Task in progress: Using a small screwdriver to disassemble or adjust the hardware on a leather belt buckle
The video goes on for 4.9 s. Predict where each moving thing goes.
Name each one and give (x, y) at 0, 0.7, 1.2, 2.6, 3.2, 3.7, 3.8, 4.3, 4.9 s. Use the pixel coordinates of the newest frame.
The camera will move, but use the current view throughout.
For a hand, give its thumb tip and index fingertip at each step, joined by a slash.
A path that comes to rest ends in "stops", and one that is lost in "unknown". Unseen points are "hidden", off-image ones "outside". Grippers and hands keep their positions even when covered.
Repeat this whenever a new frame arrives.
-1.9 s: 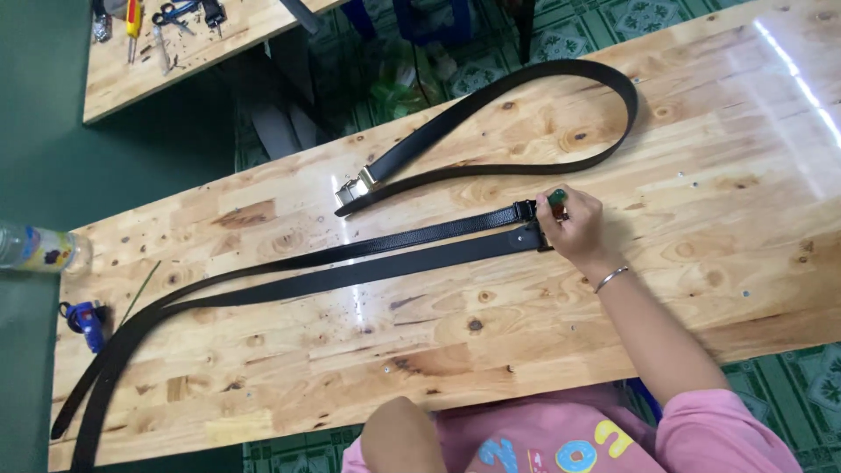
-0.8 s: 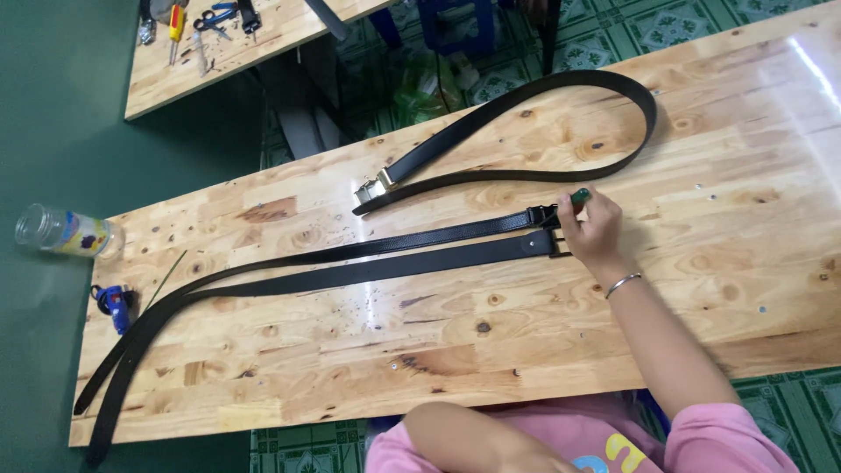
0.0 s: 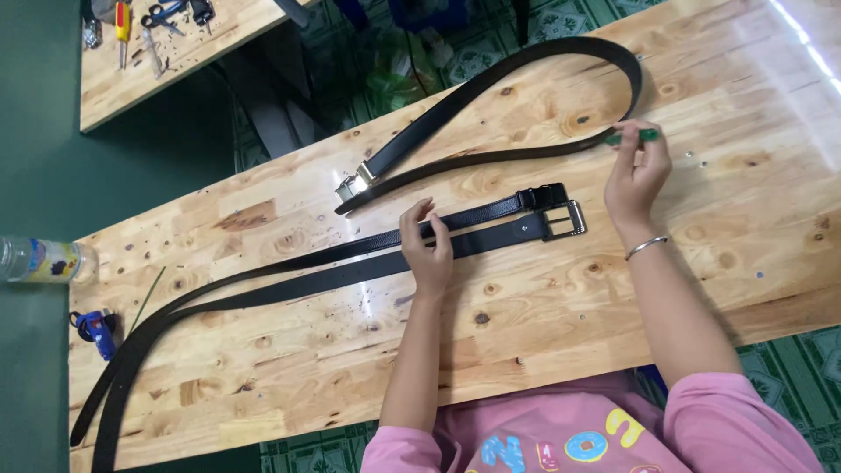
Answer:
green-handled screwdriver: (631, 137) (576, 167) (581, 171) (547, 172) (518, 170) (492, 179) (490, 179) (569, 142) (599, 156)
textured black belt with black buckle: (313, 259) (314, 254) (317, 253) (301, 262) (306, 257) (309, 256) (309, 255) (313, 251) (329, 248)
left hand: (433, 217)/(428, 199) (490, 230)/(492, 212) (530, 244)/(515, 201) (534, 210)/(526, 186) (530, 209)/(520, 192) (528, 211)/(519, 200) (528, 209)/(518, 206) (540, 207)/(536, 183) (541, 208)/(529, 175)
right hand: (633, 126)/(618, 128) (580, 150)/(566, 164) (573, 160)/(580, 160) (526, 171)/(537, 176) (504, 173)/(516, 173) (489, 185)/(499, 179) (488, 190)/(496, 182) (555, 130)/(563, 145) (593, 132)/(583, 150)

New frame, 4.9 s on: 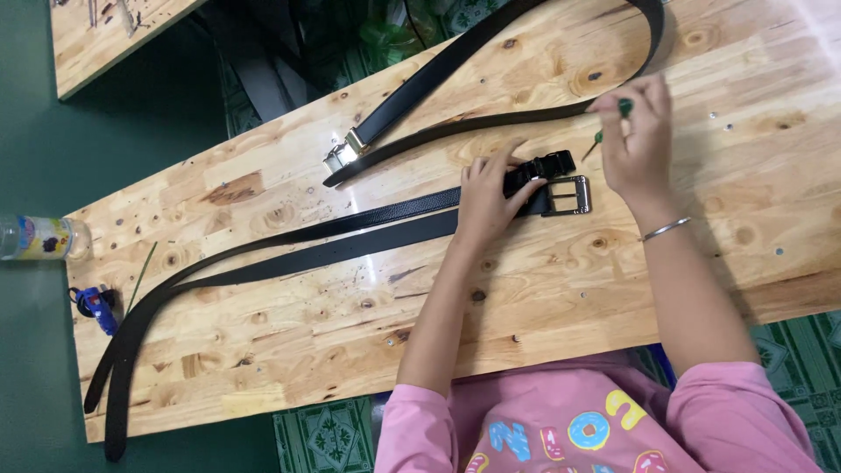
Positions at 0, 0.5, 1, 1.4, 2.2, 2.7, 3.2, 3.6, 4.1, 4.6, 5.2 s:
green-handled screwdriver: (610, 124) (582, 133) (569, 146) (572, 145) (534, 153) (606, 116) (572, 143) (578, 156) (571, 158) (575, 151) (574, 150)
textured black belt with black buckle: (307, 233) (304, 231) (293, 234) (290, 236) (286, 236) (290, 236) (296, 230) (297, 231) (297, 234) (289, 240) (288, 238)
left hand: (543, 182)/(530, 145) (542, 183)/(527, 159) (539, 183)/(527, 160) (540, 182)/(527, 160) (537, 184)/(525, 164) (541, 182)/(534, 158) (543, 181)/(537, 160) (543, 163)/(522, 152) (523, 169)/(522, 150) (521, 183)/(510, 164) (516, 170)/(512, 144)
right hand: (605, 95)/(593, 116) (592, 104)/(575, 132) (572, 121)/(567, 140) (574, 121)/(569, 139) (514, 155)/(534, 153) (586, 104)/(585, 128) (550, 148)/(560, 139) (560, 160)/(563, 149) (556, 161)/(554, 151) (557, 151)/(555, 141) (546, 138)/(543, 132)

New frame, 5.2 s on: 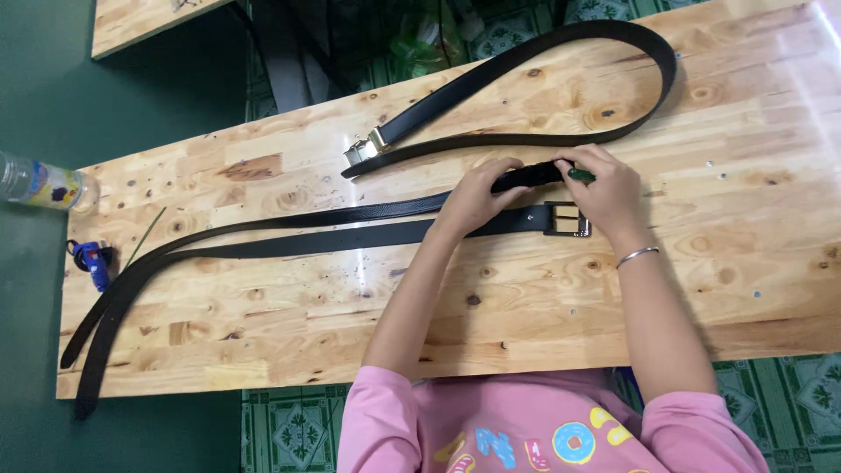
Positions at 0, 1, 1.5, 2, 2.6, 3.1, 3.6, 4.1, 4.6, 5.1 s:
green-handled screwdriver: (581, 175) (583, 179) (584, 178) (553, 192) (530, 210) (534, 211) (537, 216) (534, 214) (546, 202) (541, 203)
left hand: (526, 186)/(525, 162) (522, 204)/(520, 176) (522, 206)/(517, 180) (519, 198)/(510, 178) (515, 200)/(513, 175) (514, 198)/(500, 170) (498, 192)/(503, 187) (492, 188)/(500, 193) (497, 192)/(500, 199) (494, 194)/(495, 206)
right hand: (557, 161)/(555, 155) (554, 175)/(551, 167) (553, 175)/(548, 170) (523, 194)/(534, 184) (517, 191)/(523, 186) (513, 187)/(520, 193) (508, 191)/(511, 194) stops

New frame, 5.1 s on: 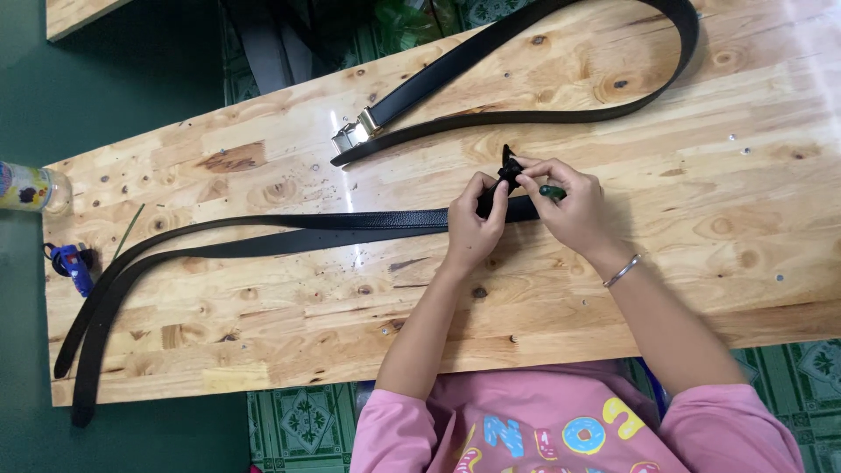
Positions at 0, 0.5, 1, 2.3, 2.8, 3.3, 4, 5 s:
green-handled screwdriver: (553, 192) (561, 179) (564, 169) (567, 171) (564, 173) (587, 202) (634, 357) (628, 312)
textured black belt with black buckle: (296, 221) (297, 221) (299, 221) (295, 221) (301, 222) (294, 215) (280, 227) (263, 215)
left hand: (500, 182)/(501, 194) (508, 185)/(507, 194) (507, 186)/(509, 198) (513, 193)/(514, 201) (514, 192)/(521, 195) (497, 212)/(508, 215) (482, 324)/(504, 304) (479, 322)/(479, 275)
right hand: (517, 174)/(518, 177) (530, 174)/(528, 175) (526, 176)/(524, 174) (532, 184)/(526, 170) (534, 191)/(523, 177) (532, 231)/(529, 181) (527, 360)/(536, 296) (553, 327)/(542, 261)

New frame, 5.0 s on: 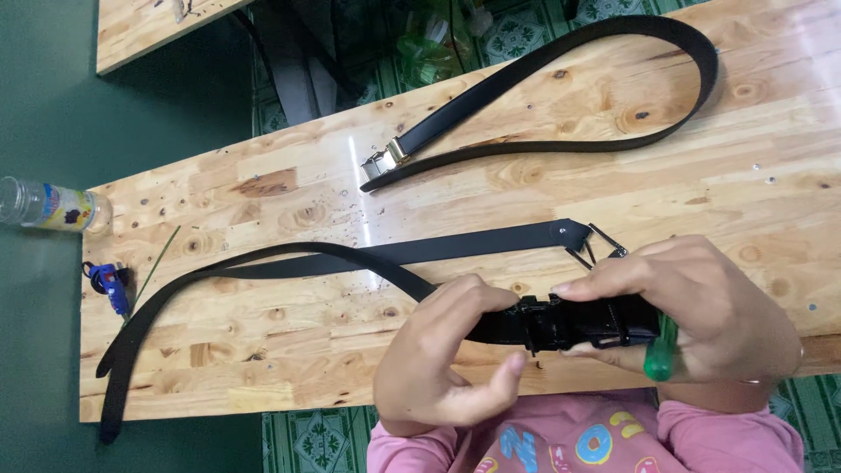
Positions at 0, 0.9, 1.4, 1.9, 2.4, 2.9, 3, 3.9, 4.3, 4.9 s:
green-handled screwdriver: (662, 344) (682, 344) (704, 372) (678, 383) (673, 389) (672, 394) (671, 396) (658, 426) (635, 392) (610, 417)
textured black belt with black buckle: (315, 247) (330, 244) (342, 240) (352, 237) (351, 238) (346, 242) (345, 242) (335, 242) (327, 232) (320, 242)
left hand: (519, 351)/(517, 305) (543, 356)/(524, 291) (526, 357)/(542, 302) (514, 361)/(533, 308) (509, 373)/(526, 312) (506, 372)/(524, 312) (505, 374)/(523, 313) (496, 401)/(515, 329) (497, 372)/(510, 305) (490, 369)/(504, 302)
right hand: (587, 357)/(575, 293) (585, 352)/(578, 287) (589, 389)/(573, 324) (583, 359)/(548, 333) (579, 355)/(549, 338) (585, 364)/(549, 336) (584, 363)/(548, 336) (591, 373)/(536, 358) (562, 350)/(519, 336) (560, 366)/(515, 337)

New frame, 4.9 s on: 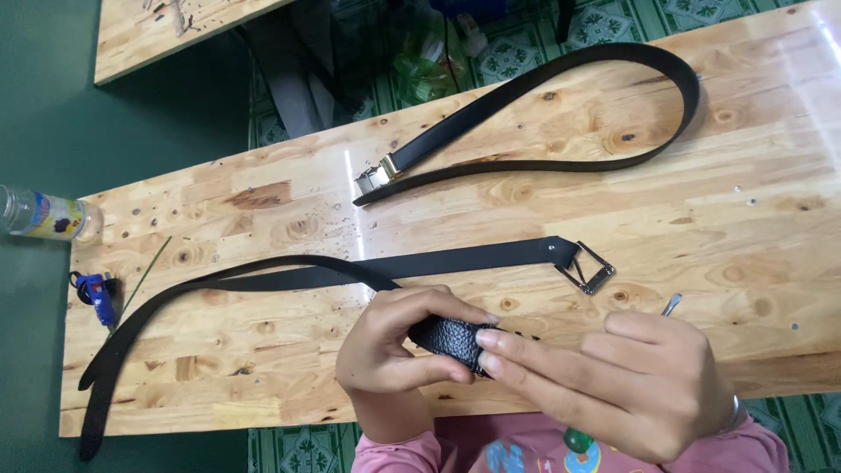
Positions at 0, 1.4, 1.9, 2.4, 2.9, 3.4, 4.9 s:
green-handled screwdriver: (583, 435) (640, 303) (626, 438) (595, 440) (594, 448) (606, 426) (625, 314)
left hand: (471, 386)/(485, 319) (486, 422)/(470, 342) (495, 449)/(502, 376) (491, 419)/(500, 349) (501, 434)/(499, 348) (511, 391)/(506, 330) (521, 351)/(513, 305)
right hand: (537, 384)/(494, 355) (532, 400)/(489, 373) (576, 412)/(524, 398) (545, 399)/(510, 362) (550, 401)/(518, 367) (566, 377)/(516, 343) (536, 364)/(516, 273)

